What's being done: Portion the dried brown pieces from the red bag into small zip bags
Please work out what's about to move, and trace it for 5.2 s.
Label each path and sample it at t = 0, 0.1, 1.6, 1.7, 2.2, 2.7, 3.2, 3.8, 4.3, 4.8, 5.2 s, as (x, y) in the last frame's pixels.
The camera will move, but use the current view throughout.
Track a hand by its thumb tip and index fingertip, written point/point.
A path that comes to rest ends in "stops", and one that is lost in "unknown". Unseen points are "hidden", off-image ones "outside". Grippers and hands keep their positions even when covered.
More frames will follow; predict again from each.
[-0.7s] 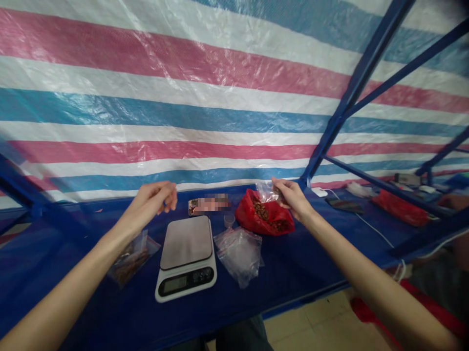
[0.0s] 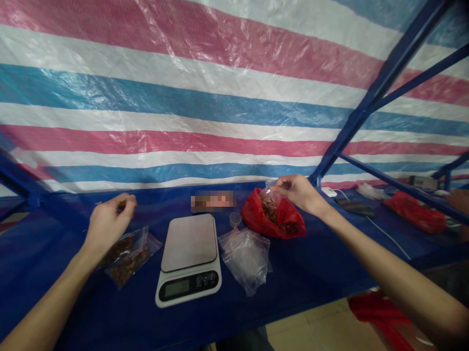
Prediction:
small clear zip bag: (123, 246) (123, 246) hidden (183, 191) (198, 170) (197, 173) (196, 179) (196, 173) (196, 173) (194, 173) (191, 175)
right hand: (269, 186)/(278, 194) (270, 185)/(280, 195) (238, 226)/(226, 203) (212, 196)/(207, 185) (201, 172)/(213, 177) (197, 173)/(204, 176) (192, 181)/(200, 183) (196, 163)/(203, 172) (197, 167)/(203, 173) (201, 172)/(202, 176) (193, 165)/(200, 176)

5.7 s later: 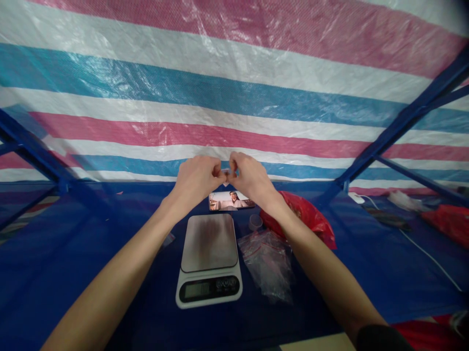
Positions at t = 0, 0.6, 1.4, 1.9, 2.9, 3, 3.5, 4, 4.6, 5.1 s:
small clear zip bag: (226, 175) (246, 171) (304, 211) (306, 206) (315, 209) (314, 204) (296, 231) (272, 259) (271, 263) (267, 264)
left hand: (220, 174)/(215, 179) (243, 166)/(239, 175) (168, 195)/(169, 203) (170, 198)/(168, 210) (170, 198)/(167, 211) (170, 199)/(167, 211) (169, 200)/(168, 210) (202, 235)/(204, 239) (275, 321)/(292, 298) (272, 311)/(287, 291)
right hand: (235, 174)/(232, 172) (247, 157)/(246, 170) (298, 197)/(302, 199) (309, 196)/(311, 203) (318, 197)/(324, 206) (323, 196)/(324, 206) (316, 256)/(292, 234) (281, 260)/(265, 241) (279, 240)/(266, 240) (270, 245)/(266, 248)

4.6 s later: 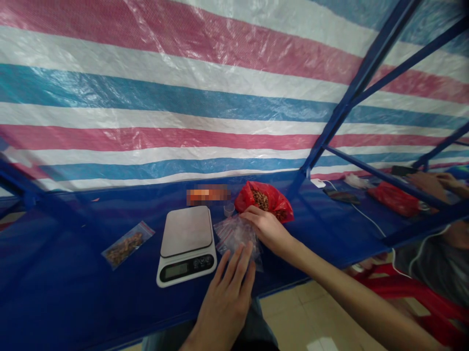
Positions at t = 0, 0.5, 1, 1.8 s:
small clear zip bag: (237, 237) (236, 240) (241, 239) (247, 246)
left hand: (244, 283)/(256, 262) (242, 277)/(253, 259) (244, 275)/(257, 255) (252, 262)/(234, 229)
right hand: (246, 220)/(236, 222) (242, 227)/(239, 230) (269, 201)/(267, 202) (254, 248)/(251, 233)

